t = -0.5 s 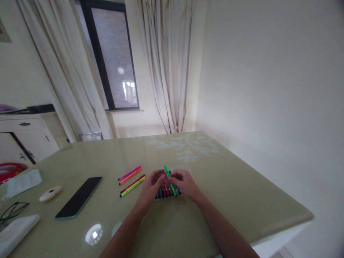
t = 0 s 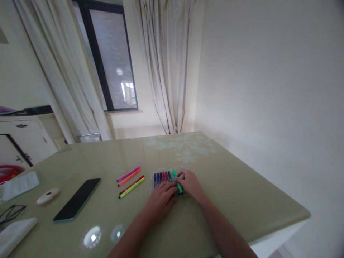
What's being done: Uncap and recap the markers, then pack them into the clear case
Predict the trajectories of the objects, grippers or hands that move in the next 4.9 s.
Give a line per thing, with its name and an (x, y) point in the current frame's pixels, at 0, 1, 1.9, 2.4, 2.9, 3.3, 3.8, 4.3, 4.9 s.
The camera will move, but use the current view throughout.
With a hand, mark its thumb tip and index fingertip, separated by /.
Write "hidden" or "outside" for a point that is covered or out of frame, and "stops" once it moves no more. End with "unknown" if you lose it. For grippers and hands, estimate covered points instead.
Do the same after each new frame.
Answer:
yellow marker: (132, 188) hidden (137, 189) (164, 186) (168, 184) (184, 181) (179, 181) (175, 182) (175, 182)
dark red marker: (132, 184) (132, 184) (138, 184) (136, 184) (136, 184) (136, 184) (136, 184) (139, 183) (165, 182)
left hand: (175, 197)/(181, 190) (142, 178)/(144, 176) (147, 182)/(147, 184) (160, 174)/(162, 171) (163, 175)/(162, 168) (177, 198)/(182, 186) (177, 199)/(184, 189) (143, 180)/(147, 178) (168, 179)/(164, 177)
right hand: (176, 180)/(177, 177) (176, 174)/(177, 178) (174, 176)/(175, 180) (166, 179)/(167, 187) (167, 181)/(166, 181) (182, 176)/(183, 176) (180, 177)/(180, 179) (179, 174)/(180, 177) (164, 186)/(164, 179)

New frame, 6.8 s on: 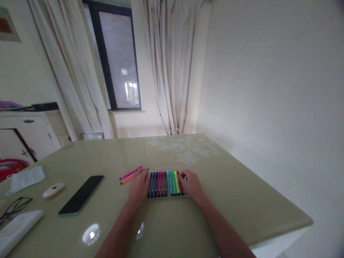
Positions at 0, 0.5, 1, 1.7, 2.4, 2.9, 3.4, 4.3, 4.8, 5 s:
orange marker: (131, 177) (156, 173) (175, 179) (185, 200) (176, 185) (184, 180) (183, 182) stops
pink marker: (131, 172) (131, 172) (131, 172) (131, 172) (131, 172) (131, 172) (131, 172) (140, 172) (172, 177) (182, 171)
left hand: (147, 175)/(150, 171) (156, 172)/(157, 173) (172, 186)/(176, 181) (179, 190)/(178, 182) (168, 178)/(167, 172) (176, 197)/(180, 187) (176, 199)/(184, 188) (136, 173)/(137, 175) (171, 184)/(170, 183) (175, 192)/(178, 180)
right hand: (179, 176)/(179, 179) (170, 178)/(171, 179) (177, 171)/(178, 173) (176, 172)/(175, 173) (169, 178)/(169, 182) (181, 172)/(182, 173) (180, 176)/(180, 177) (179, 173)/(180, 176) (174, 171)/(172, 178) (183, 164)/(179, 168)

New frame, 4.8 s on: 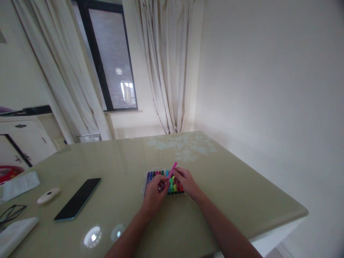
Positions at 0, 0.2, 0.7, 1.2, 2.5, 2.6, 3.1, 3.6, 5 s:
pink marker: (169, 176) (179, 169) (183, 176) (182, 178) (182, 180) (182, 180) hidden hidden hidden
clear plastic marker case: (165, 183) (165, 183) (165, 183) (165, 183) (165, 183) (164, 182) (162, 175) (164, 175) (168, 179)
left hand: (169, 182)/(168, 182) (174, 190)/(176, 179) (178, 199)/(183, 187) (178, 199)/(183, 186) (151, 176)/(148, 174) (148, 171)/(147, 169) (162, 177)/(157, 166) (164, 181)/(163, 169) (168, 187)/(168, 172)
right hand: (171, 170)/(170, 176) (181, 162)/(177, 167) (181, 169)/(179, 174) (183, 172)/(180, 174) (185, 172)/(182, 168) (183, 171)/(182, 169) (167, 183)/(161, 172) (166, 182)/(157, 174) (178, 171)/(174, 163)

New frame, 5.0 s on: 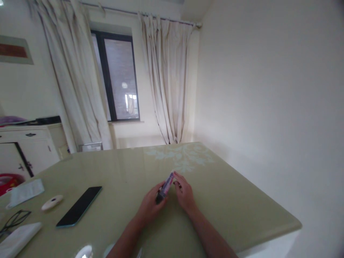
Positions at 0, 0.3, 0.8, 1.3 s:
clear plastic marker case: (166, 188) (169, 189) (192, 176) (196, 176)
left hand: (165, 197)/(166, 182) (165, 203)/(166, 183) (164, 201)/(160, 179) (167, 207)/(170, 191)
right hand: (175, 181)/(171, 172) (171, 185)/(169, 178) (187, 180)/(185, 176) (150, 212)/(147, 196)

